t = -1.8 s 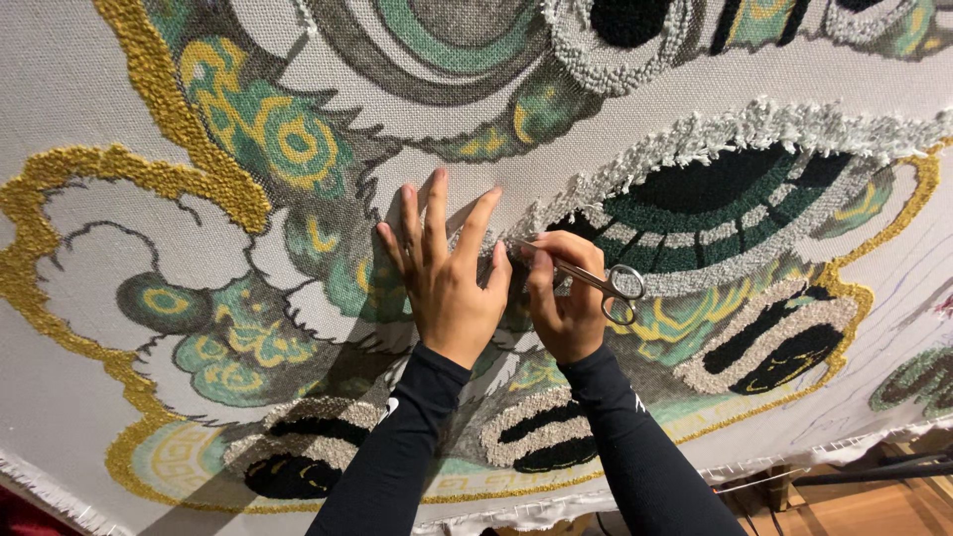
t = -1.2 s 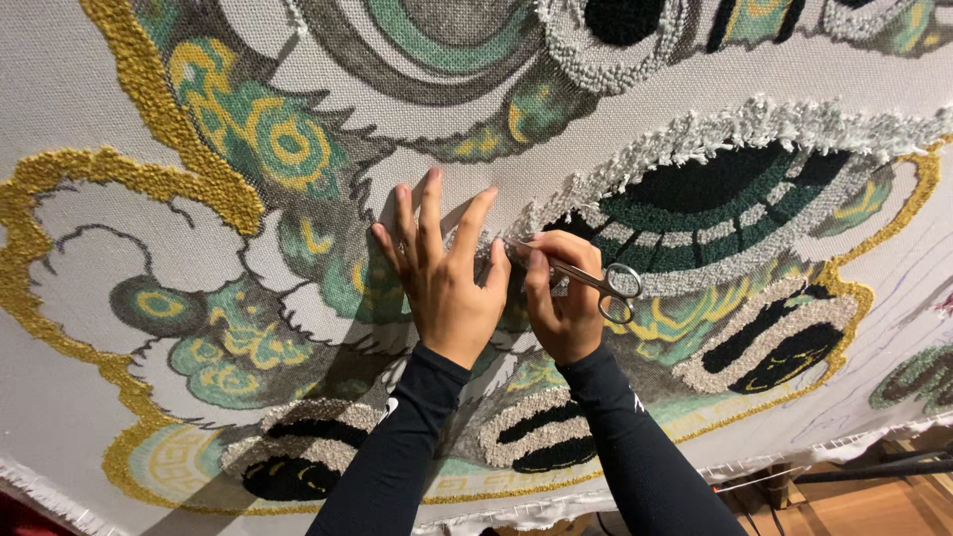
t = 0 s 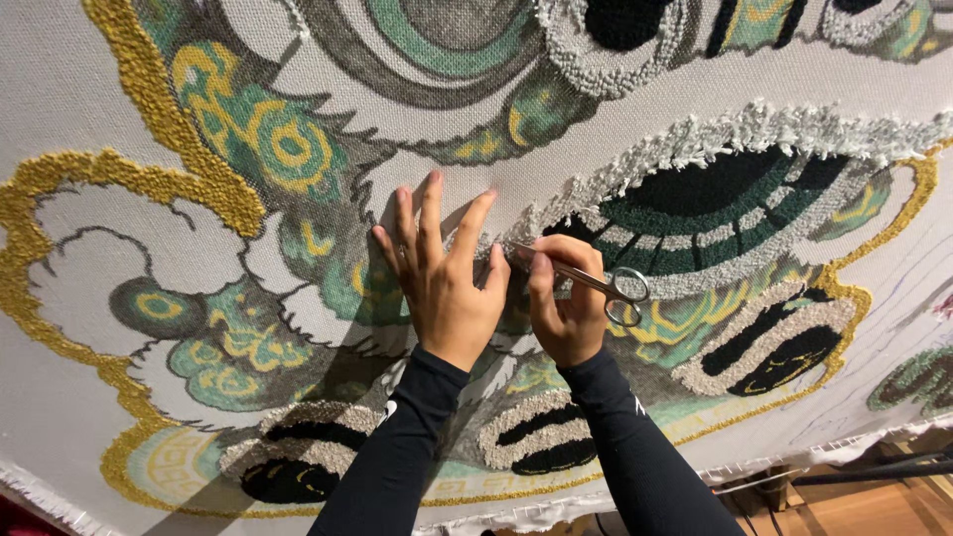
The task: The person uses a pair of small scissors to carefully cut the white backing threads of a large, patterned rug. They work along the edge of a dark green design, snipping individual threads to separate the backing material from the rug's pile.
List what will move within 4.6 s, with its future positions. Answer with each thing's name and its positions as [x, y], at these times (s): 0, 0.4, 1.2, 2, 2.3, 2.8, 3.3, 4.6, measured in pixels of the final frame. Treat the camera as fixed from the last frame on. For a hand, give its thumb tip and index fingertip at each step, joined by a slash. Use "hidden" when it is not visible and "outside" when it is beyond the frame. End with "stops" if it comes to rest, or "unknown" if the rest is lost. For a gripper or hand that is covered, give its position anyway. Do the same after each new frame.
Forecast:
small metal scissors: [585, 278] [566, 267] [578, 276] [580, 278] [572, 274] stops
right hand: [540, 260]/[545, 245] [521, 249]/[525, 239] [533, 256]/[534, 247] [533, 255]/[535, 246] [527, 254]/[531, 245] [523, 255]/[522, 243] [522, 253]/[525, 245] [530, 253]/[534, 244]

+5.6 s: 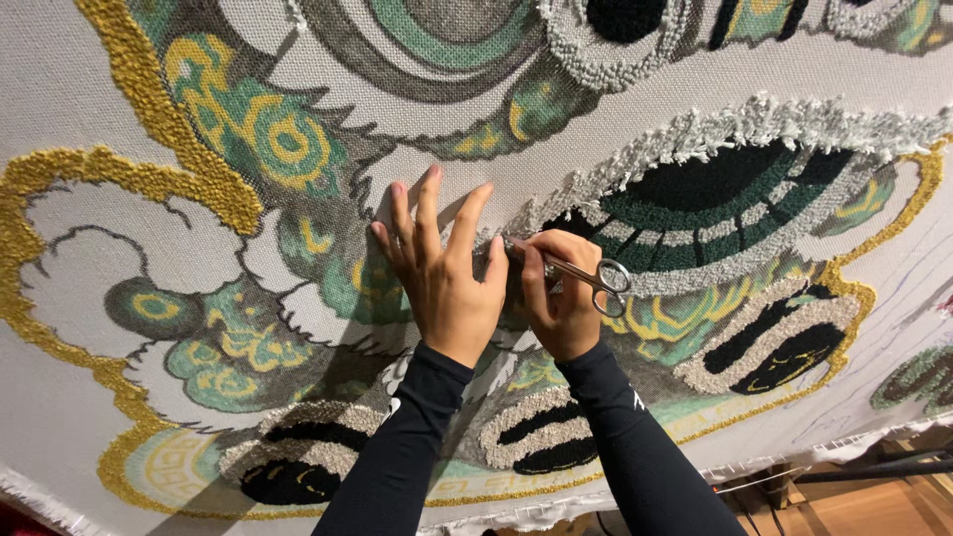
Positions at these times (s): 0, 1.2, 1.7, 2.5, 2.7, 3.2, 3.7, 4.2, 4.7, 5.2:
small metal scissors: [573, 271] [595, 281] [576, 267] [576, 263] [584, 265] [584, 266] [590, 263] [565, 263] [583, 269] [590, 272]
right hand: [530, 254]/[531, 245] [552, 259]/[555, 246] [535, 246]/[536, 239] [535, 244]/[538, 237] [539, 246]/[543, 237] [541, 249]/[545, 238] [547, 246]/[548, 236] [529, 242]/[534, 234] [540, 250]/[542, 240] [545, 250]/[550, 240]

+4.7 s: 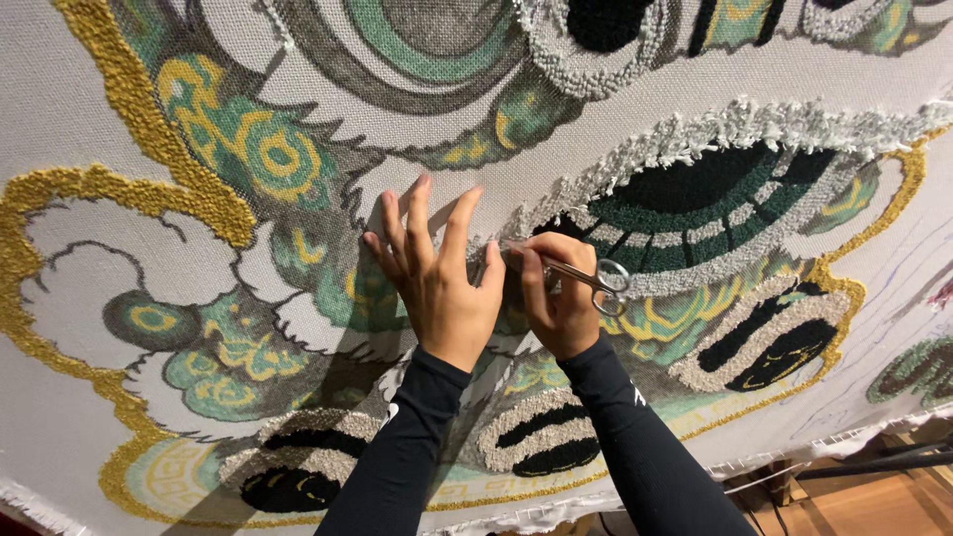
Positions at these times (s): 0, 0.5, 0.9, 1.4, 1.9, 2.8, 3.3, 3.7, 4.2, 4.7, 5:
small metal scissors: [572, 272] [579, 275] [581, 278] [570, 273] [568, 273] [585, 283] [604, 284] [607, 286] [647, 322] [648, 360] [641, 363]
left hand: [493, 245]/[475, 194] [492, 247]/[476, 192] [491, 246]/[475, 191] [489, 251]/[476, 193] [493, 253]/[477, 192] [493, 252]/[476, 195] [502, 264]/[477, 193] [523, 278]/[470, 199] [514, 328]/[472, 269] [527, 336]/[492, 273] [530, 344]/[496, 283]
right hand: [530, 254]/[530, 245] [534, 255]/[539, 245] [538, 261]/[541, 250] [526, 255]/[526, 247] [525, 259]/[527, 251] [543, 262]/[543, 249] [562, 266]/[563, 257] [565, 267]/[566, 255] [617, 308]/[606, 303] [618, 346]/[613, 338] [615, 348]/[612, 334]

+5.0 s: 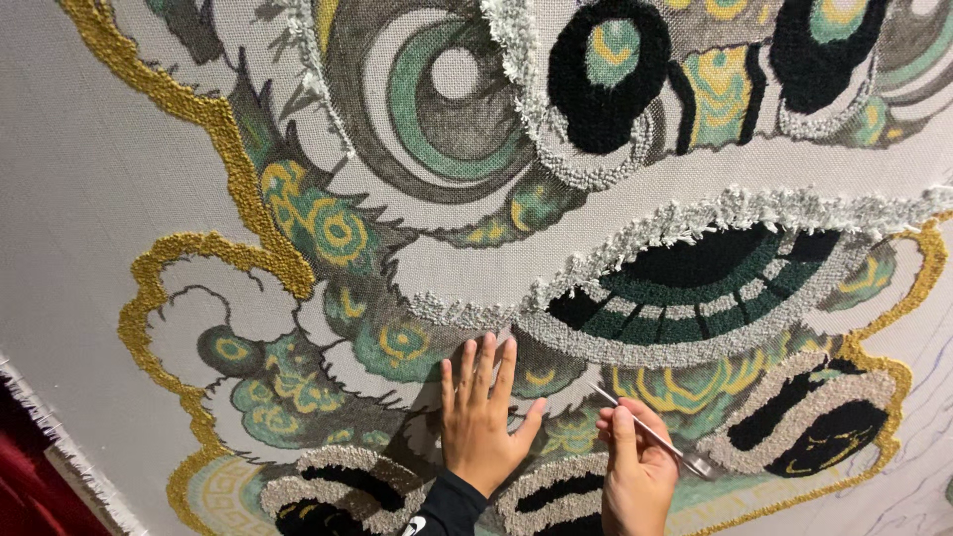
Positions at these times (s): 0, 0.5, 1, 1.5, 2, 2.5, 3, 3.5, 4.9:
small metal scissors: [651, 432] [652, 430] [650, 386] [654, 306] [648, 287] [650, 286] [643, 290] [624, 296] [607, 296]
left hand: [539, 402]/[508, 343] [544, 397]/[514, 339] [562, 369]/[525, 303] [578, 371]/[550, 296] [573, 366]/[547, 291] [571, 364]/[547, 292] [568, 365]/[549, 294] [573, 356]/[543, 289] [562, 346]/[535, 282]
right hand: [625, 415]/[623, 400] [632, 419]/[633, 405] [629, 384]/[622, 366] [615, 304]/[611, 284] [614, 297]/[627, 281] [615, 290]/[615, 283] [602, 291]/[600, 274] [585, 294]/[586, 278] [570, 286]/[572, 274]

